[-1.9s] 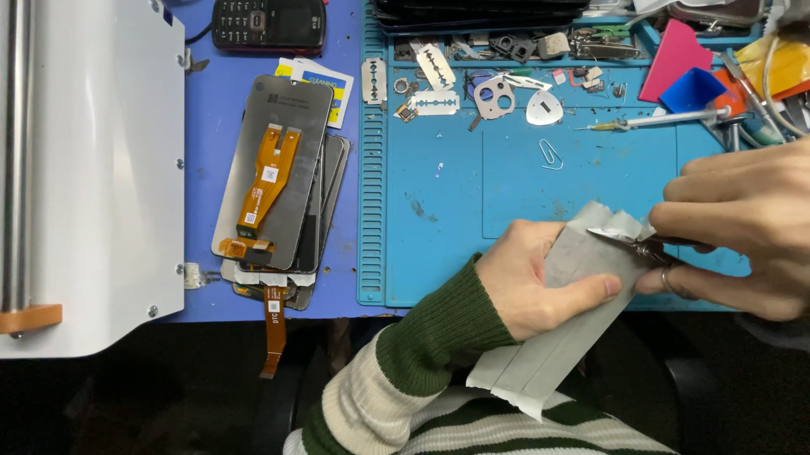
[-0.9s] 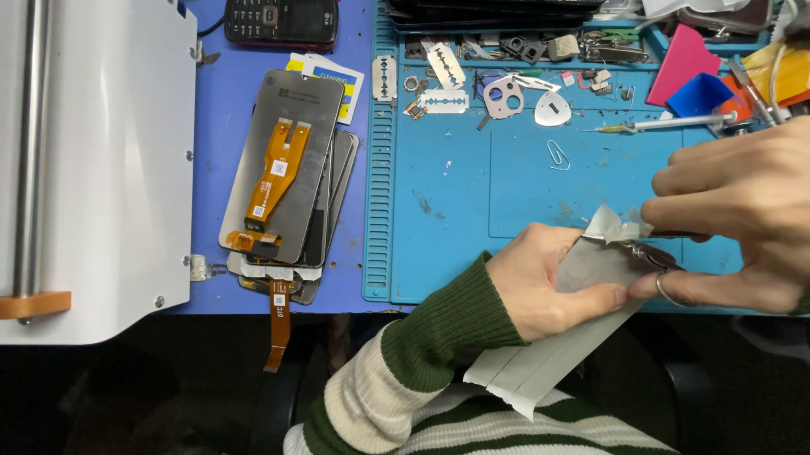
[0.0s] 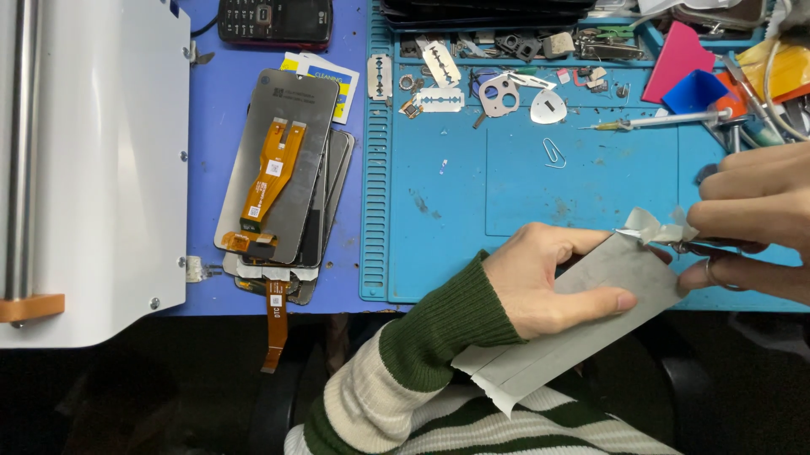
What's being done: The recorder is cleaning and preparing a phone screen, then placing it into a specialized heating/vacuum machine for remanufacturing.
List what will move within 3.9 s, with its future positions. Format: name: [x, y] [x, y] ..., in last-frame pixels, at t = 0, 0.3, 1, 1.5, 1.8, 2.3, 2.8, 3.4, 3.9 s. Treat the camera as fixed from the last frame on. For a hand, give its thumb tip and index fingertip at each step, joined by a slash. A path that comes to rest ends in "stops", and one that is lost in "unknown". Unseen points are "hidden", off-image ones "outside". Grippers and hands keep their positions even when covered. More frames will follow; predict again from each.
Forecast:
tape-covered phone screen: [576, 318] [571, 323] [546, 241] [520, 246] stops
small metal scissors: [683, 246] [669, 255] [680, 239] [639, 259] [589, 286] [633, 240] [690, 237] stops
strip of white tape: [656, 227] [648, 231] [660, 208] [607, 229] [572, 287] hidden hidden [605, 367] hidden
left hand: [630, 296]/[646, 276] [631, 303]/[649, 277] [544, 172]/[544, 119] [511, 290]/[407, 170] [670, 350]/[631, 241] [509, 230]/[509, 233] [607, 313]/[644, 270] [619, 418]/[633, 386] [634, 408]/[660, 380]
right hand: [682, 281]/[737, 250] [664, 298]/[703, 251] [661, 269]/[717, 238] [617, 281]/[658, 246] [585, 283]/[622, 267] [639, 256]/[652, 234] [580, 285]/[566, 229] [595, 368]/[582, 353] [583, 356]/[595, 336]

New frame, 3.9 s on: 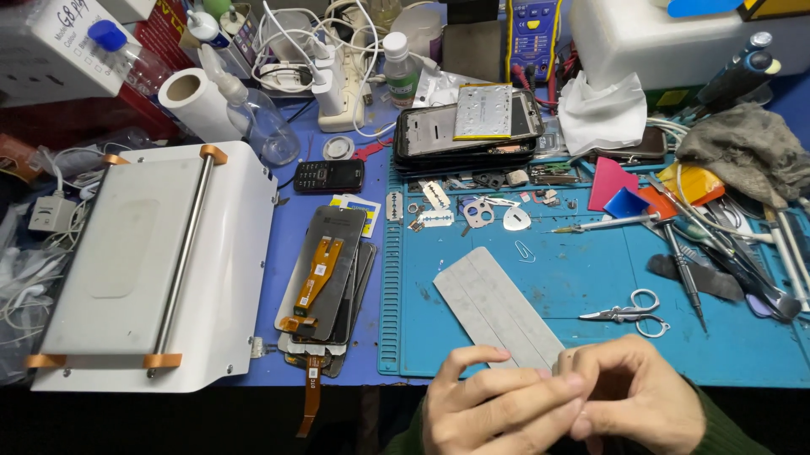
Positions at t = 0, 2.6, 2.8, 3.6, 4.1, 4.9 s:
strip of white tape: hidden [708, 324] [680, 328] outside [510, 437] [512, 404]
right hand: [568, 428]/[582, 415] [704, 326]/[692, 313] [674, 326]/[663, 326] outside/[514, 446] [514, 443]/[497, 438] [511, 427]/[501, 383]

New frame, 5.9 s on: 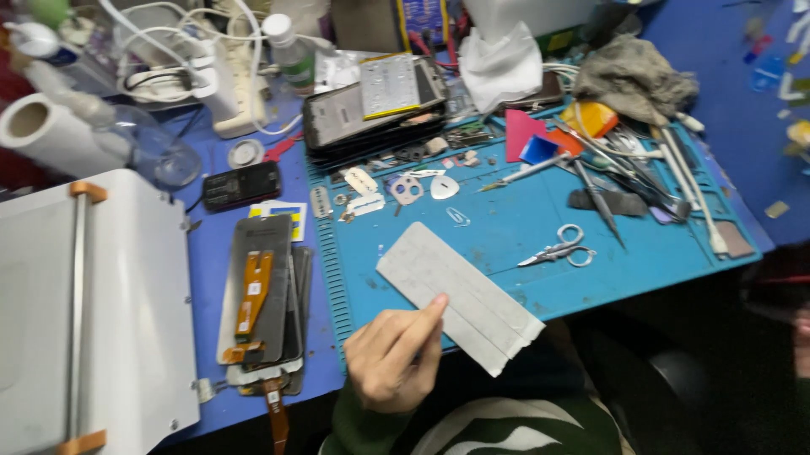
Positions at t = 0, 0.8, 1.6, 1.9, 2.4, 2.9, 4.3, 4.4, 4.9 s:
tape-covered phone screen: [461, 298] [461, 298] [424, 307] [446, 293] [461, 301] [474, 368] [449, 358] stops
small metal scissors: [558, 252] [558, 252] [558, 252] [558, 252] [558, 252] [558, 252] [532, 276] [528, 278] [490, 281]
left hand: [436, 311]/[443, 299] [311, 318]/[303, 293] [428, 339]/[447, 312] [442, 357]/[449, 349] [482, 364]/[496, 333] [439, 337]/[431, 264] [440, 309]/[458, 285] [441, 310]/[458, 287] [447, 313]/[465, 287]
right hand: [778, 300]/[773, 313] [688, 335]/[690, 333] [613, 327]/[608, 322] [566, 315]/[509, 341] [539, 335]/[527, 302] [499, 285]/[498, 312] [560, 302]/[538, 267] [550, 316]/[539, 271] [510, 321]/[515, 280]

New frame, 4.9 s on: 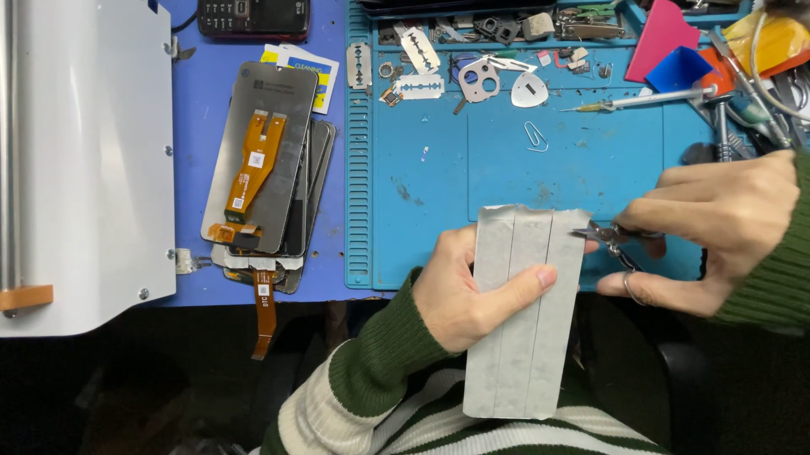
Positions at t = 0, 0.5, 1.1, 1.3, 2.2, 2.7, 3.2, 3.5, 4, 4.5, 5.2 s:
small metal scissors: [610, 236] [600, 231] [601, 232] [599, 231] [636, 243] [629, 257] [619, 261] [625, 257] [612, 264] [601, 265] [591, 263]
left hand: [552, 271]/[580, 240] [553, 270]/[579, 234] [553, 272]/[578, 229] [552, 272]/[577, 232] [556, 287]/[589, 262] [562, 298]/[592, 269] [563, 299]/[581, 274] [563, 300]/[581, 273] [560, 303]/[571, 280] [562, 300]/[562, 284] [559, 302]/[560, 286]
right hand: [605, 287]/[630, 237] [597, 276]/[633, 237] [603, 286]/[629, 237] [598, 281]/[633, 236] [648, 273]/[662, 244] [644, 289]/[667, 259] [628, 289]/[664, 254] [634, 288]/[679, 257] [619, 290]/[656, 258] [601, 296]/[643, 255] [588, 303]/[646, 258]

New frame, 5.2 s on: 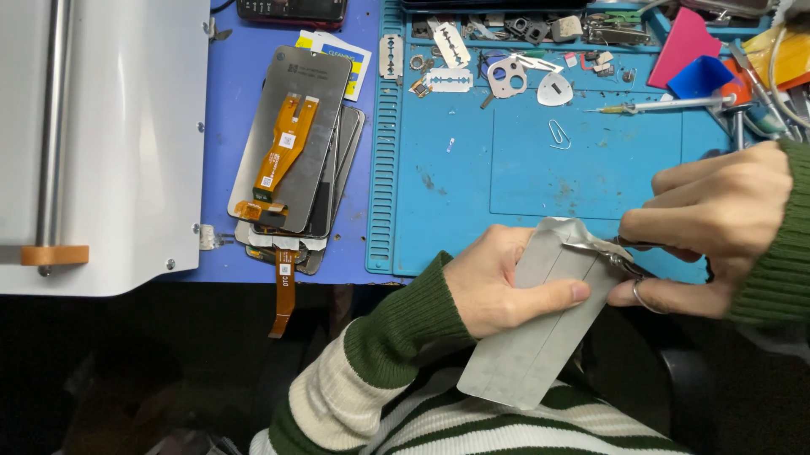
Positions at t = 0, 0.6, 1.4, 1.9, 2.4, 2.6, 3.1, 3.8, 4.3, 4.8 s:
tape-covered phone screen: [542, 316] [539, 317] [537, 321] [537, 322] [536, 322] [535, 323] [532, 335] [521, 339] [522, 344] [558, 334]
small metal scissors: [616, 255] [614, 254] [609, 257] [608, 255] [602, 249] [604, 251] [608, 263] [633, 264] [625, 271] [699, 206]
strip of white tape: [586, 235] [582, 236] [589, 237] [591, 236] [586, 245] [585, 243] [599, 255] [622, 246] [623, 255] [689, 171]
left hand: [585, 290]/[584, 277] [584, 290]/[581, 283] [584, 293]/[583, 279] [581, 295]/[577, 282] [583, 298]/[577, 292] [584, 299]/[580, 287] [587, 323]/[576, 317] [584, 338]/[607, 337] [585, 341]/[579, 342] [599, 287]/[579, 295]
right hand: [609, 296]/[668, 256] [598, 297]/[645, 257] [605, 290]/[652, 253] [614, 288]/[655, 253] [605, 290]/[642, 258] [606, 286]/[638, 255] [613, 298]/[661, 266] [646, 292]/[664, 265] [640, 301]/[663, 267] [704, 254]/[714, 187]

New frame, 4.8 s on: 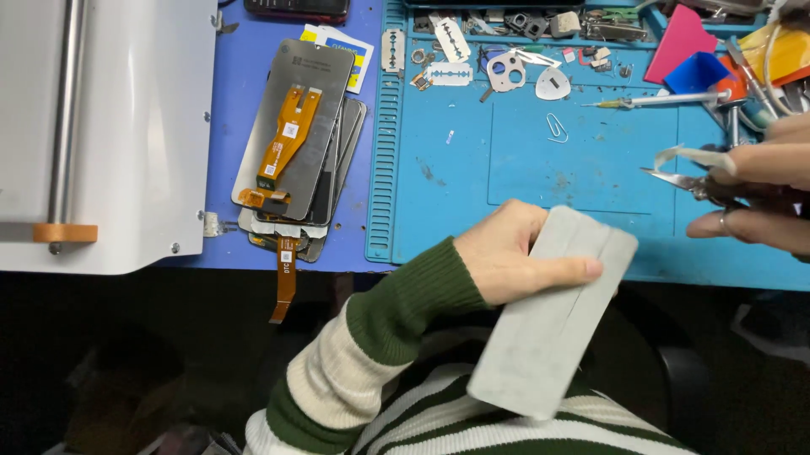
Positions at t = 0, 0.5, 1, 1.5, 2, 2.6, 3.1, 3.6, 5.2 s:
tape-covered phone screen: [553, 312] [562, 253] stops
small metal scissors: [699, 187] [692, 239] [630, 314] [675, 214] [758, 235] stops
strip of white tape: [691, 155] [674, 205] hidden hidden hidden hidden hidden hidden hidden
left hand: [594, 265]/[576, 276] [506, 256]/[455, 172] [591, 302]/[610, 281] [513, 256]/[527, 240] [561, 271]/[580, 231] [580, 274]/[585, 259] [602, 386]/[636, 333] [593, 302]/[632, 293] [490, 208]/[492, 182]
right hand: [708, 239]/[717, 170] [683, 277]/[700, 240] [594, 309]/[638, 289] [696, 237]/[677, 165] [579, 243]/[589, 220] [564, 272]/[579, 256] [589, 300]/[607, 275] [593, 281]/[586, 233] [782, 317]/[764, 342]

